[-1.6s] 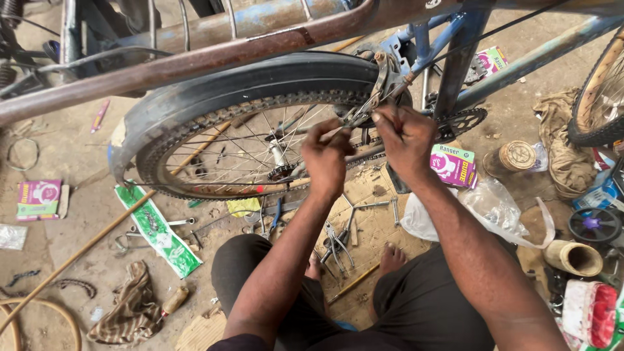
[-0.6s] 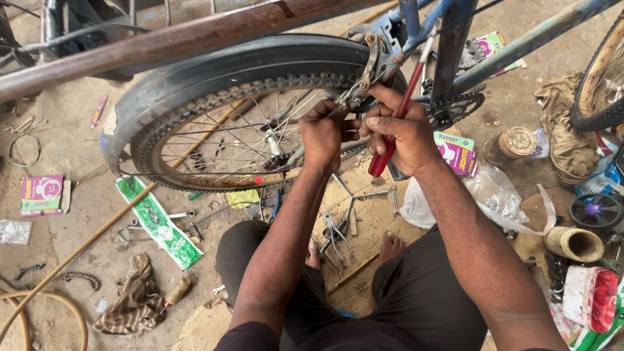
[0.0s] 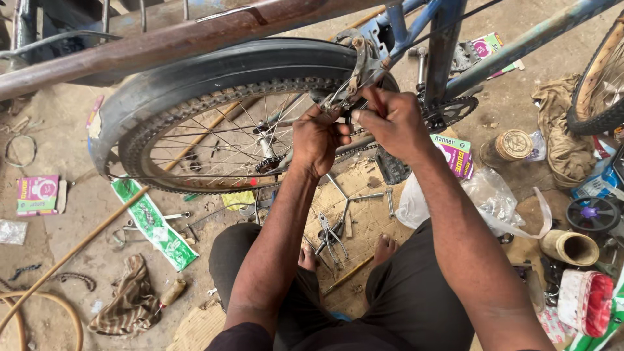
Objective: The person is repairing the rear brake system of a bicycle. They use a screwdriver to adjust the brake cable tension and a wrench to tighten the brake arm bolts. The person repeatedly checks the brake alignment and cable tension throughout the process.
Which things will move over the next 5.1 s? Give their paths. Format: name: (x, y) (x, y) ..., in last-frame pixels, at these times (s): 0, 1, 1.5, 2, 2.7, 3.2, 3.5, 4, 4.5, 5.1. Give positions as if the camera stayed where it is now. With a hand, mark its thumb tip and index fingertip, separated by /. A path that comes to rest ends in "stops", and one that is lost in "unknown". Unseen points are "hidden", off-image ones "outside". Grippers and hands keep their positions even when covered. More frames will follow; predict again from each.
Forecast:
red-handled screwdriver: (373, 96) (343, 108) (347, 111) (344, 113) (343, 116) (353, 124) (359, 126) (318, 174) (346, 154) (406, 100)
left hand: (330, 112)/(338, 107) (334, 110)/(343, 108) (331, 110)/(336, 113) (331, 111)/(335, 113) (329, 121)/(338, 119) (310, 133)/(315, 121) (288, 143)/(324, 134) (301, 140)/(323, 124) (333, 142)/(341, 148) (322, 117)/(324, 111)
right hand: (357, 112)/(369, 117) (358, 116)/(357, 106) (360, 116)/(360, 111) (358, 115)/(359, 112) (345, 118)/(348, 107) (355, 112)/(349, 99) (355, 115)/(353, 104) (329, 168)/(326, 160) (343, 147)/(346, 140) (372, 103)/(365, 91)

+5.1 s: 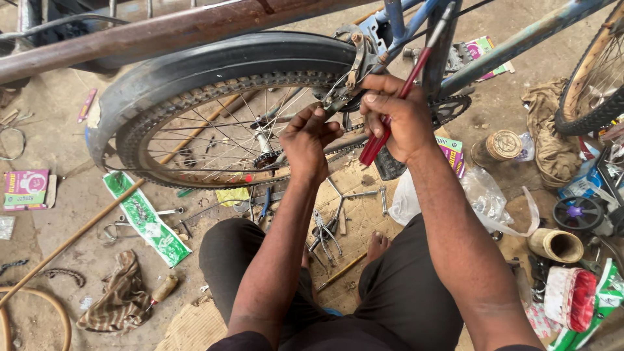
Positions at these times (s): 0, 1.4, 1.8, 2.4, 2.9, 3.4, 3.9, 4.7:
red-handled screwdriver: (402, 96) (372, 80) (378, 91) (368, 216) stops
left hand: (319, 112)/(321, 106) (332, 105)/(336, 106) (303, 106)/(298, 97) unknown
right hand: (369, 98)/(362, 86) (355, 96)/(359, 99) (356, 102)/(357, 104) (354, 196)/(356, 194) (341, 158)/(342, 158) (355, 162)/(355, 162) (378, 222)/(378, 223) (354, 108)/(351, 99)

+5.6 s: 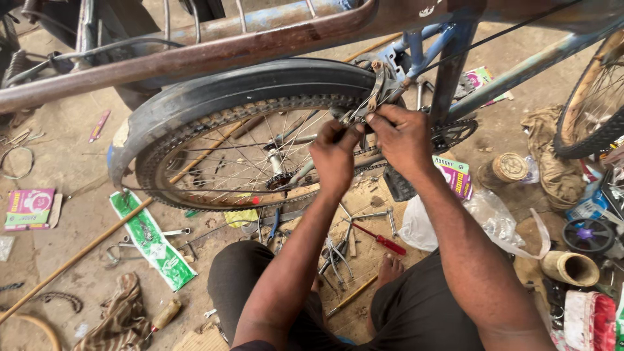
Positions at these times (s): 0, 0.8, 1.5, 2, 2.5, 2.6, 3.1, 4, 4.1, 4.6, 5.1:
left hand: (359, 129)/(350, 129) (342, 126)/(338, 122) (363, 124)/(352, 111) (360, 127)/(352, 112) (349, 129)/(347, 117) (346, 128)/(346, 114) (341, 128)/(342, 112) (379, 144)/(365, 121) unknown
right hand: (370, 118)/(367, 118) (370, 116)/(370, 117) (370, 119)/(366, 119) (379, 131)/(368, 117) (377, 127)/(371, 120) (377, 127)/(370, 121) (376, 124)/(368, 120) (399, 124)/(401, 126) unknown

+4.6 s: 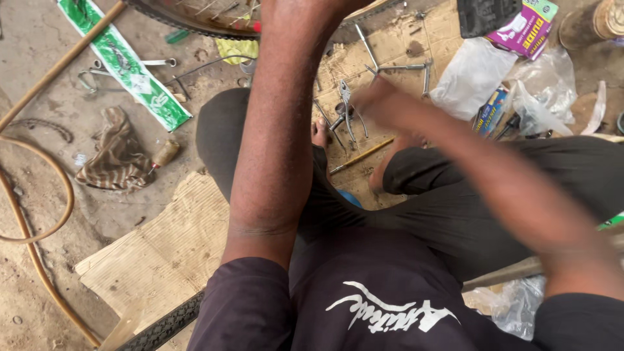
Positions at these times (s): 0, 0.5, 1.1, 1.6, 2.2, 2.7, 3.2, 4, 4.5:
silver metal pliers: (350, 109) (349, 104) (354, 80) stops
right hand: (375, 106)/(359, 104) (336, 130)/(334, 124) (341, 127)/(341, 124) outside outside outside outside outside outside

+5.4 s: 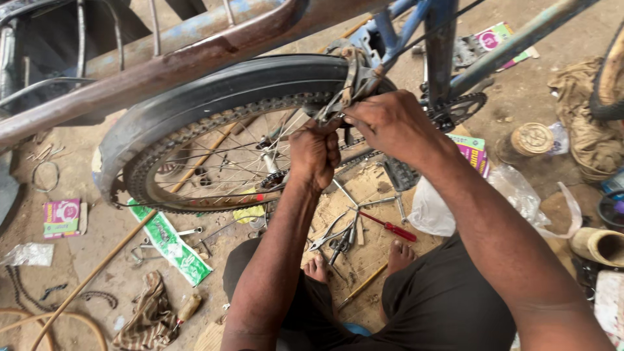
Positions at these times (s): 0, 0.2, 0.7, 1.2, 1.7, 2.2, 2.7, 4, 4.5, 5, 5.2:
red-handled screwdriver: (389, 226) (389, 226) (389, 226) (389, 226) (389, 226) (389, 226) (389, 226) (416, 155) stops
left hand: (330, 124)/(336, 122) (330, 123)/(338, 121) (333, 119)/(328, 126) (329, 122)/(338, 121) (324, 139)/(328, 131) (341, 134)/(341, 125) (338, 130)/(334, 122) (333, 117)/(335, 128) (336, 117)/(338, 124) (335, 121)/(342, 122) (333, 123)/(347, 114)
right hand: (352, 121)/(345, 112) (354, 120)/(344, 112) (354, 119)/(347, 112) (352, 119)/(348, 111) (355, 113)/(347, 111) (353, 115)/(349, 111) (420, 209)/(418, 203) (438, 185)/(446, 160) stops

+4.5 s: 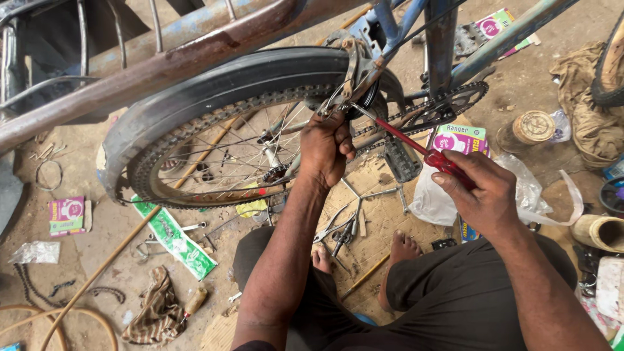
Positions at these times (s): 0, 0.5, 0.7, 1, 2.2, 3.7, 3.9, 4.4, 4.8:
red-handled screwdriver: (414, 146) (415, 149) (415, 148) (415, 149) (416, 147) (410, 159) stops
left hand: (337, 110)/(340, 118) (336, 115)/(344, 115) (335, 116)/(348, 107) (335, 114)/(348, 109) (333, 117)/(347, 108) (332, 114)/(351, 111) (332, 115)/(340, 123) (332, 115)/(349, 114) (335, 110)/(340, 117)
right hand: (436, 177)/(446, 153) (436, 178)/(445, 153) (436, 177)/(446, 150) (437, 179)/(446, 152) (438, 175)/(447, 148) (433, 180)/(433, 166) (432, 192)/(431, 171) (435, 182)/(440, 166) (432, 186)/(438, 166)

